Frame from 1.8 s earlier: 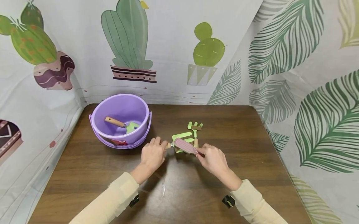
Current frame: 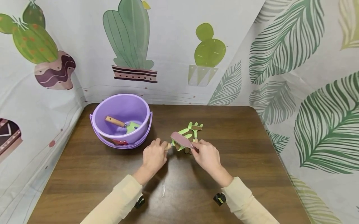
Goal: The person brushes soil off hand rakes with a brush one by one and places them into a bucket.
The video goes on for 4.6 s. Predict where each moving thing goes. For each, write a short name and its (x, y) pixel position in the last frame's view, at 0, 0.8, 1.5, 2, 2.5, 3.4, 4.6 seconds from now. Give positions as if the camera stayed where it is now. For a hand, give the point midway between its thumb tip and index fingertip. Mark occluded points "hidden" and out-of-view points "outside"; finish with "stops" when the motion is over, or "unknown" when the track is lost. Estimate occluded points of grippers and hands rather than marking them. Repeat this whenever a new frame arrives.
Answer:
right hand: (193, 148) (191, 151) (195, 153) (196, 153) (197, 153) (193, 149) (196, 154)

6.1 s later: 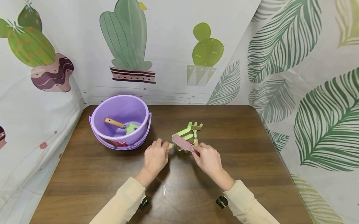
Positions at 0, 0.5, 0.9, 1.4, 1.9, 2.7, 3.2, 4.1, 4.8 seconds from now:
pink brush: (185, 144) (187, 146) (189, 146) (191, 149) (193, 149) (183, 145) (186, 146) (184, 146) (187, 144)
right hand: (194, 151) (197, 152) (198, 153) (201, 156) (203, 156) (194, 151) stops

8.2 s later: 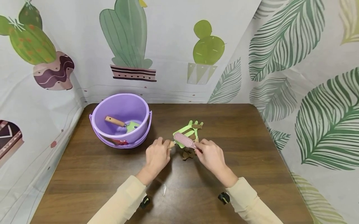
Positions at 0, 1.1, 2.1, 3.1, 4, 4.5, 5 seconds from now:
pink brush: (186, 141) (188, 142) (189, 141) (192, 139) (187, 146) (190, 146) (192, 146)
green three-pronged hand fork with wooden handle: (177, 140) (176, 140) (176, 140) (174, 141) (171, 143) (170, 144) (169, 144)
left hand: (170, 146) (169, 146) (169, 147) (166, 147) (162, 149) (160, 150) (159, 151)
right hand: (197, 148) (198, 149) (199, 147) (204, 145) (198, 150) (201, 150) (203, 150)

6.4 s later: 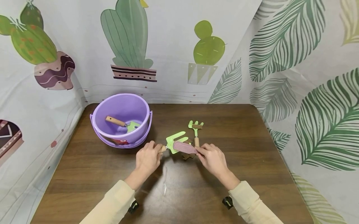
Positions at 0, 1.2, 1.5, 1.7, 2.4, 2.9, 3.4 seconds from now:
pink brush: (187, 148) (193, 149) (194, 148) (194, 148) (190, 149) (193, 149) (195, 149)
right hand: (198, 152) (204, 151) (205, 152) (205, 152) (201, 152) (205, 151) (207, 152)

